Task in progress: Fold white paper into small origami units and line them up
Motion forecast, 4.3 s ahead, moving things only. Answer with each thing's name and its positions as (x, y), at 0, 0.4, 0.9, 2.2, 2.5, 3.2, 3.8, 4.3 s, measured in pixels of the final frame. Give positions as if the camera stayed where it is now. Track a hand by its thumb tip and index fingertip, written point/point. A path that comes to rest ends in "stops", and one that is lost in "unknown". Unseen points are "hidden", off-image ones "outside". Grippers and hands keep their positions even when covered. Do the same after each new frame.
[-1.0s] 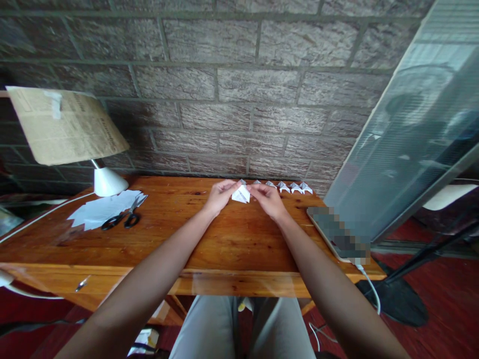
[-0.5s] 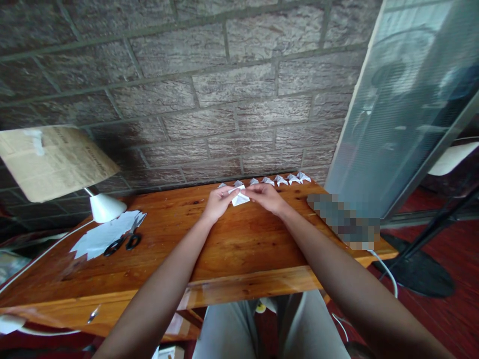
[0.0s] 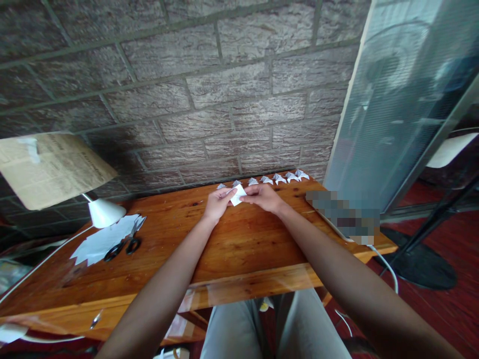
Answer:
right hand: (240, 199)/(240, 196) (243, 192)/(243, 193) (241, 194)/(241, 192) (243, 188)/(242, 191) (242, 188)/(242, 191) (247, 183)/(247, 186) (244, 188)/(244, 192) (238, 198)/(241, 201)

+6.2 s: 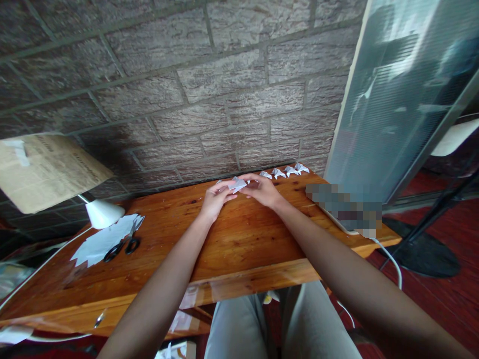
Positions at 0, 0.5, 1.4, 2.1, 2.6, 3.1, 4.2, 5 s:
right hand: (239, 190)/(238, 180) (239, 184)/(238, 178) (240, 184)/(241, 184) (239, 187)/(240, 187) (237, 188)/(240, 190) (240, 185)/(240, 183) stops

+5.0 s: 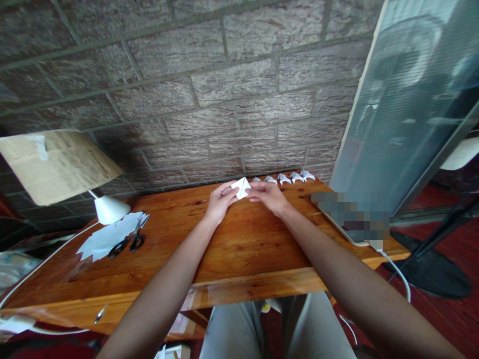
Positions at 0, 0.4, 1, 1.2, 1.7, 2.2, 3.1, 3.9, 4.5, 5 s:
right hand: (244, 191)/(244, 186) (241, 199)/(240, 196) (241, 197)/(243, 196) (245, 191)/(247, 191) (244, 189)/(246, 190) (245, 189)/(246, 191) (245, 190)/(246, 191) (243, 190)/(246, 192) (244, 190)/(247, 189) (248, 182)/(245, 185)

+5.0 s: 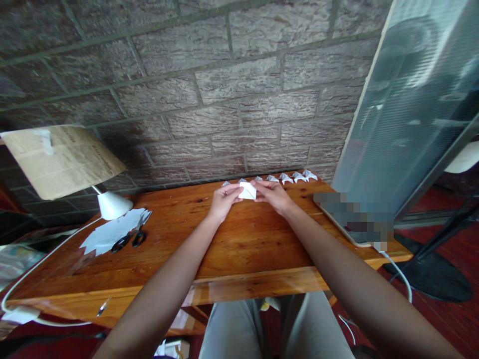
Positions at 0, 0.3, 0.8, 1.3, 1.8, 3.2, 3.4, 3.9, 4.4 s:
left hand: (244, 188)/(243, 184) (244, 186)/(243, 183) (246, 186)/(245, 183) (245, 186)/(245, 186) (245, 186)/(244, 185) (244, 187)/(242, 186) (245, 189)/(244, 190) (235, 181)/(239, 188) (239, 182)/(242, 184)
right hand: (251, 181)/(247, 183) (249, 185)/(248, 186) (250, 184)/(249, 187) (250, 184)/(249, 188) (248, 185)/(246, 189) (244, 197)/(247, 200) (244, 199)/(245, 201) (244, 198)/(245, 199) (245, 194)/(246, 194)

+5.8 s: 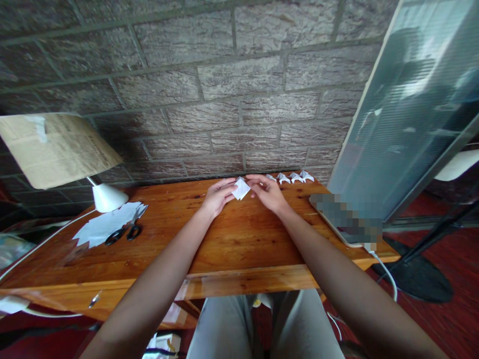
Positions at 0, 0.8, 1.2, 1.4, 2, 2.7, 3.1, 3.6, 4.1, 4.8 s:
right hand: (248, 183)/(244, 179) (239, 201)/(237, 191) (239, 201)/(238, 189) (239, 199)/(239, 190) (242, 188)/(242, 191) (247, 181)/(248, 186) (246, 183)/(251, 176) (243, 185)/(243, 182) (241, 189)/(240, 184) (241, 190)/(242, 181)

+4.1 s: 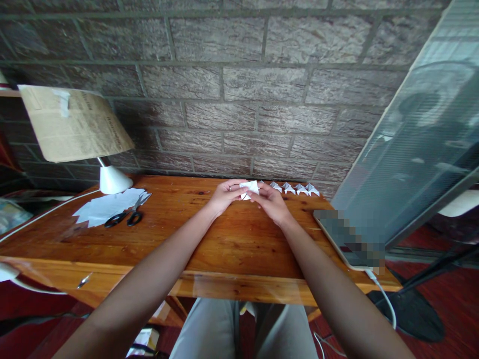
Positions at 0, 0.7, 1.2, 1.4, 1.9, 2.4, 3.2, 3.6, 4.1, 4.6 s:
small folded white paper: (249, 189) (250, 190) (251, 196) (252, 193) (252, 195) (250, 192) (248, 197) (248, 198) (248, 200) (250, 201)
left hand: (248, 189)/(248, 182) (247, 191)/(243, 190) (249, 194)/(246, 194) (249, 193)/(247, 191) (248, 194)/(245, 194) (245, 187)/(245, 182) (248, 191)/(250, 187) (248, 191)/(251, 183) (251, 196)/(254, 190) (253, 197)/(254, 191)

